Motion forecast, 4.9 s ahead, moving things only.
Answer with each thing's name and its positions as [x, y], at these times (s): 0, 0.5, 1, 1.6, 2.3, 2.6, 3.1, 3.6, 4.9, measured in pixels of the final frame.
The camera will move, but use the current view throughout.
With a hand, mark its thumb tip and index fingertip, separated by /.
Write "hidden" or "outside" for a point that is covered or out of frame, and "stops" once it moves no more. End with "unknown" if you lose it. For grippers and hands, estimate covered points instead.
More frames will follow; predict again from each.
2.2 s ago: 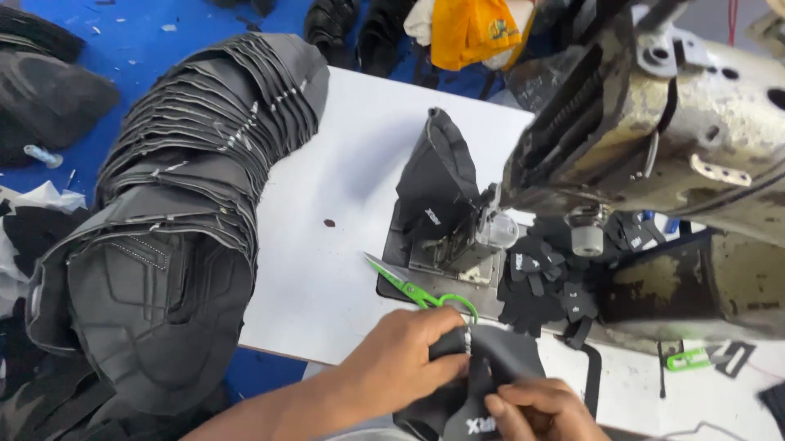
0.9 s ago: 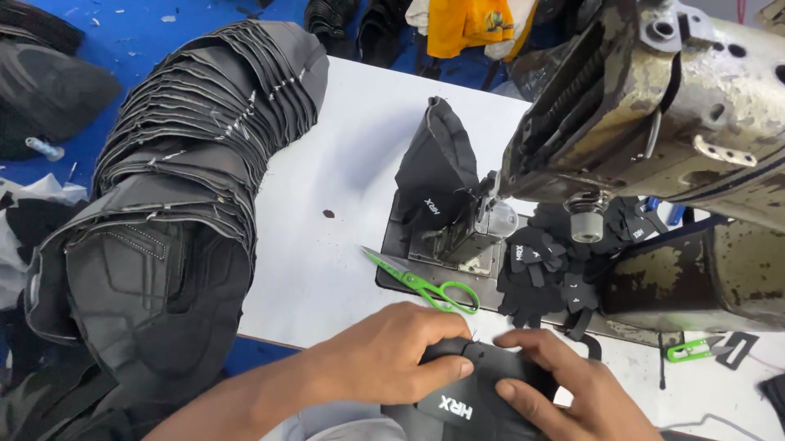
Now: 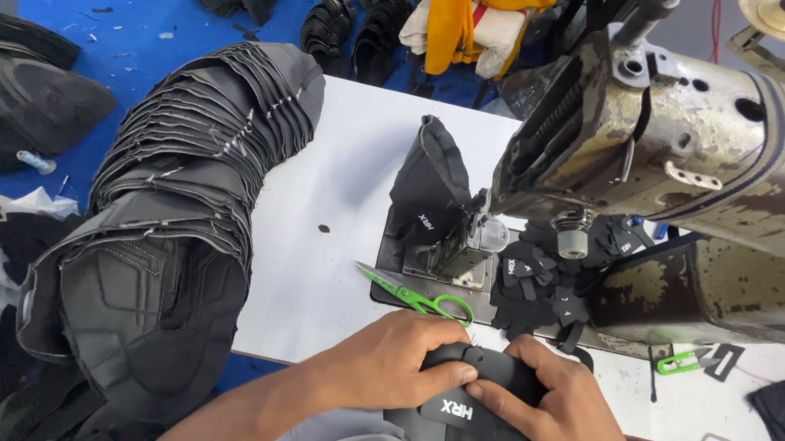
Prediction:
black shoe upper: [478, 398] [472, 394] [469, 392] [471, 371] [472, 342] [469, 334] [473, 284] [467, 269] [472, 267]
black HRX heel patch with strap: [459, 402] [462, 384] [463, 382] [465, 360] [466, 333] [462, 325] [466, 272] [461, 259] [458, 252]
left hand: [467, 377]/[458, 361] [469, 353]/[454, 345] [470, 349]/[460, 340] [471, 327]/[458, 320] [469, 300]/[458, 293] [466, 289]/[456, 288] [466, 235]/[461, 241] [459, 223]/[459, 227] [450, 240]/[446, 245]
right hand: [478, 391]/[502, 380] [493, 358]/[499, 354] [483, 373]/[501, 352] [482, 348]/[506, 331] [486, 328]/[502, 308] [483, 318]/[502, 305] [479, 260]/[498, 238] [476, 248]/[491, 243] [530, 263]/[515, 245]

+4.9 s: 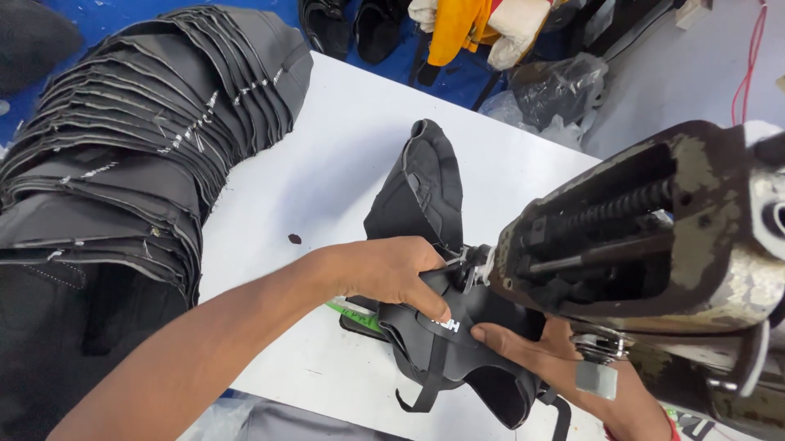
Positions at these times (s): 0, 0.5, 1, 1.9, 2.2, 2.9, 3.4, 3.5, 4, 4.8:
black shoe upper: [460, 343] [465, 332] [450, 316] [449, 324] [455, 323] [456, 320] [468, 310] [464, 311] [465, 322] [463, 327]
black HRX heel patch with strap: [446, 321] [451, 307] [449, 282] [453, 279] [455, 276] [455, 270] [457, 280] [451, 279] [455, 286] [453, 287]
left hand: [440, 321]/[434, 317] [445, 306]/[444, 299] [446, 279]/[455, 271] [451, 289]/[467, 248] [459, 304]/[473, 255] [457, 295]/[472, 254] [450, 294]/[460, 260] [448, 293]/[458, 260] [453, 300]/[457, 265] [447, 309]/[452, 264]
right hand: [526, 342]/[513, 314] [481, 318]/[489, 289] [468, 312]/[509, 288] [468, 310]/[521, 285] [474, 310]/[521, 282] [489, 306]/[518, 297] [498, 297]/[498, 277] [508, 308]/[510, 291] [507, 351]/[488, 325] [520, 340]/[495, 308]

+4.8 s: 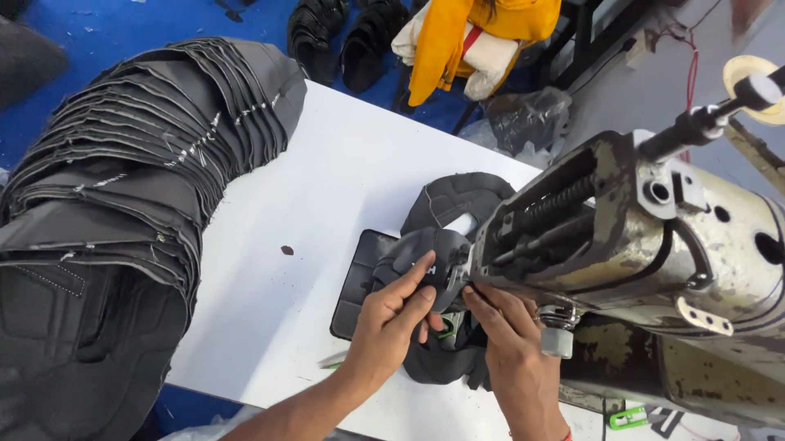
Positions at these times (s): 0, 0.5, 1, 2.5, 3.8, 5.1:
black shoe upper: [444, 304] [453, 304] [426, 312] [428, 299] [429, 299] [437, 297]
black HRX heel patch with strap: [434, 269] [428, 269] [427, 305] [425, 297] [432, 296] [433, 294]
black shoe upper: [456, 206] [456, 206] [456, 206] [323, 104] hidden hidden
green-handled scissors: [439, 331] [439, 331] [371, 359] [393, 339] [384, 345] [384, 345]
left hand: [430, 292]/[433, 254] [410, 261]/[420, 253] [402, 270]/[399, 295] [307, 233]/[313, 189] [429, 310]/[421, 294] [420, 315]/[428, 298]
right hand: [494, 315]/[471, 286] [399, 415]/[399, 402] [437, 377]/[431, 359] [385, 380]/[410, 376] [471, 325]/[464, 309] [463, 311]/[472, 309]

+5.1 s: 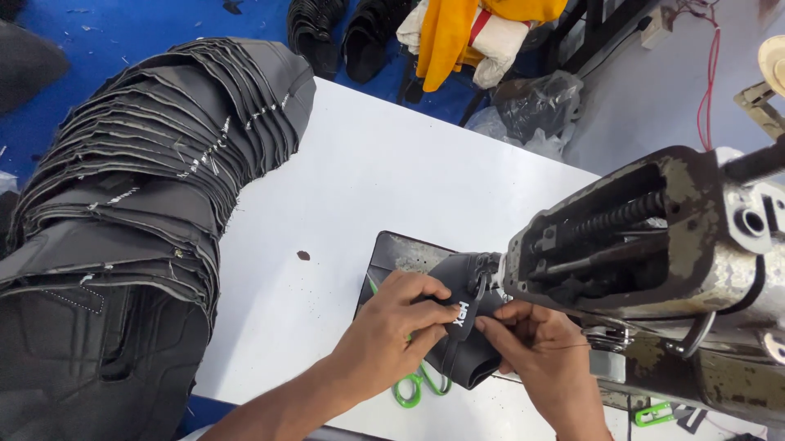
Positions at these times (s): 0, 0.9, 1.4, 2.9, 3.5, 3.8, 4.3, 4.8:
left hand: [445, 332]/[453, 314] [460, 310]/[463, 297] [462, 317]/[455, 283] [464, 316]/[456, 283] [460, 313]/[461, 287] [462, 312]/[459, 287] [462, 313]/[455, 280] [457, 304]/[458, 285]
right hand: [486, 324]/[496, 320] [486, 323]/[489, 326] [542, 316]/[528, 316] [521, 329]/[509, 311] [500, 328]/[496, 317] [496, 331]/[495, 320] [535, 314]/[519, 306] [503, 327]/[500, 320]

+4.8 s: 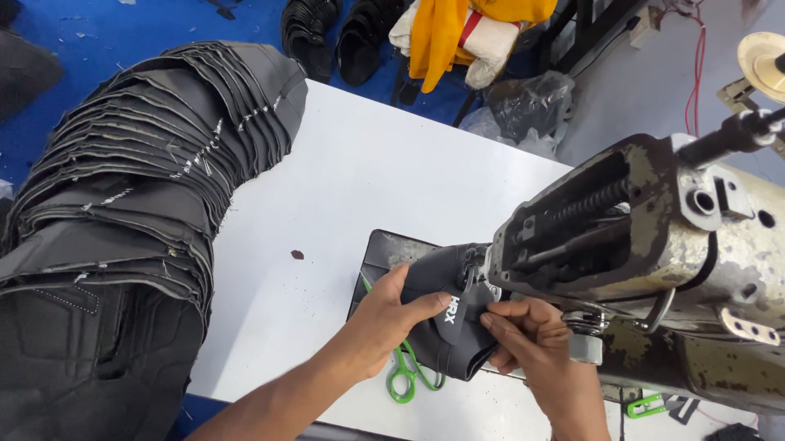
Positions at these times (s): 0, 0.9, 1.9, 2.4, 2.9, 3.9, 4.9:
black shoe upper: [449, 311] [452, 311] [453, 309] [451, 306] [442, 301] [444, 286] [446, 285]
black HRX heel patch with strap: [453, 310] [455, 309] [455, 308] [456, 304] [446, 301] [451, 285] [451, 280]
left hand: [446, 297]/[448, 280] [451, 307]/[444, 275] [452, 304]/[443, 276] [450, 302]/[442, 270] [443, 298]/[437, 261] [447, 278]/[431, 257] [446, 300]/[423, 248]
right hand: [493, 320]/[491, 313] [522, 300]/[504, 301] [515, 310]/[502, 302] [484, 317]/[489, 291] [474, 316]/[481, 291] [487, 294]/[481, 296] [443, 358]/[471, 332]

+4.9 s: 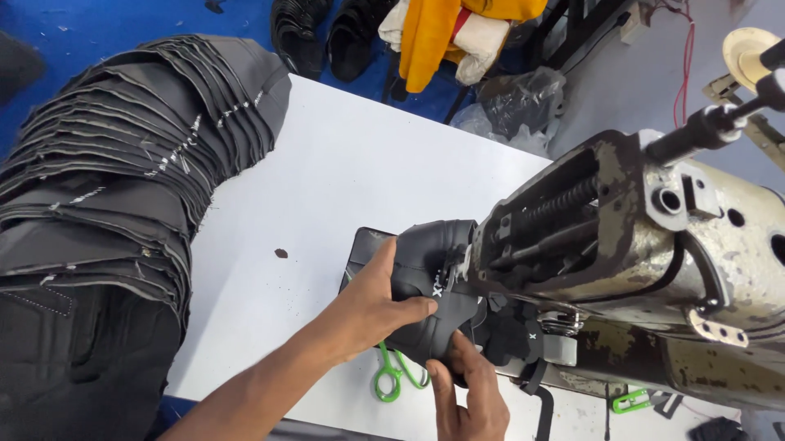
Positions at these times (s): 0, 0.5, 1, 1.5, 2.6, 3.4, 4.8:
black shoe upper: [435, 288] [434, 284] [427, 276] [428, 275] [419, 284] [412, 298] [410, 304]
black HRX heel patch with strap: [440, 283] [443, 271] [439, 260] [436, 259] [421, 275] [419, 296] [421, 296]
left hand: [435, 305]/[412, 250] [436, 291]/[427, 245] [436, 276]/[418, 237] [433, 279]/[410, 248] [405, 285]/[404, 274] [409, 360]/[410, 344] [417, 309]/[437, 259]
right hand: [432, 362]/[460, 336] [445, 349]/[464, 321] [448, 336]/[467, 304] [458, 336]/[469, 299] [456, 347]/[474, 312] [472, 335]/[455, 307] [484, 330]/[458, 292]

